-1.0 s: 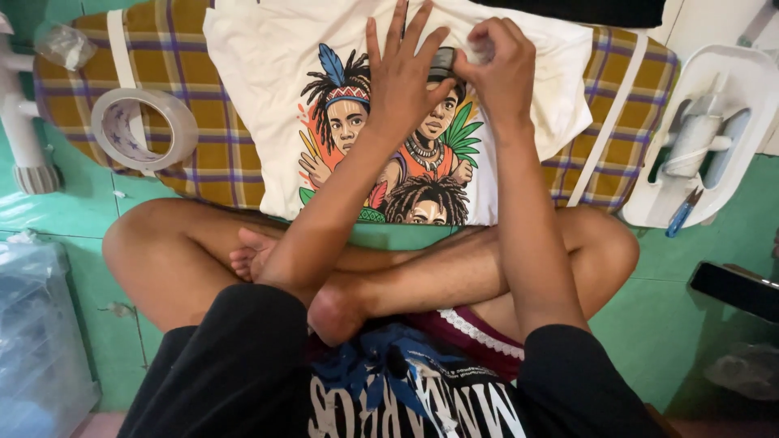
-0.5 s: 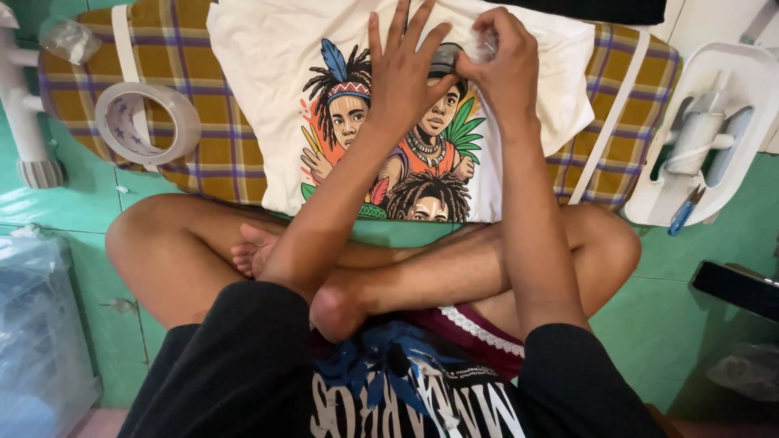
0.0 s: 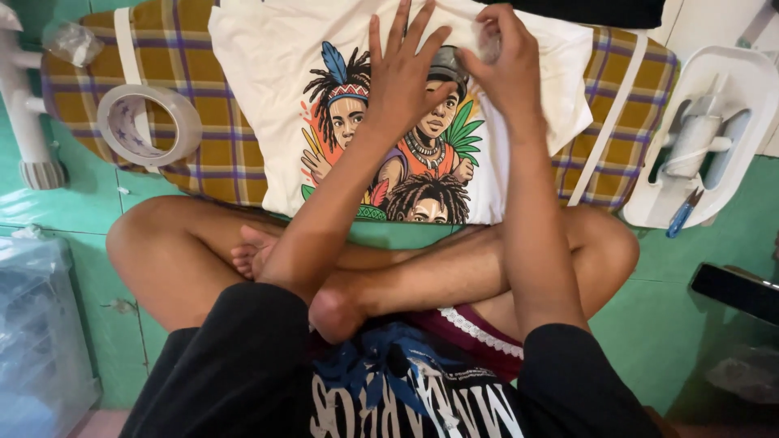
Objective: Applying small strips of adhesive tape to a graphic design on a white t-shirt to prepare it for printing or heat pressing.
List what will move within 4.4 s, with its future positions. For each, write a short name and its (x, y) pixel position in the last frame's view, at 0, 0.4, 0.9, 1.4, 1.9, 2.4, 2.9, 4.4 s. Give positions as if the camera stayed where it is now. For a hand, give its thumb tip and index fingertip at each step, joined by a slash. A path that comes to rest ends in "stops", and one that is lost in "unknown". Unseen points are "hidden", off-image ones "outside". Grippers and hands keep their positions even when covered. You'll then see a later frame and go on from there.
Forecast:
small strip of clear adhesive tape: (488, 44) (481, 69) (482, 56) (501, 16) (529, 63) (471, 81) (472, 91) (464, 80)
left hand: (454, 86)/(448, 30) (462, 105)/(447, 28) (458, 105)/(447, 28) (459, 104)/(447, 29) (459, 102)/(471, 40) (452, 101)/(459, 33) (451, 100)/(458, 30) (446, 116)/(459, 24)
right hand: (458, 53)/(479, 25) (465, 76)/(467, 66) (472, 41)/(475, 40) (514, 10)/(519, 14) (514, 63)/(514, 51) (459, 85)/(462, 70) (459, 91)/(463, 82) (450, 83)/(453, 63)

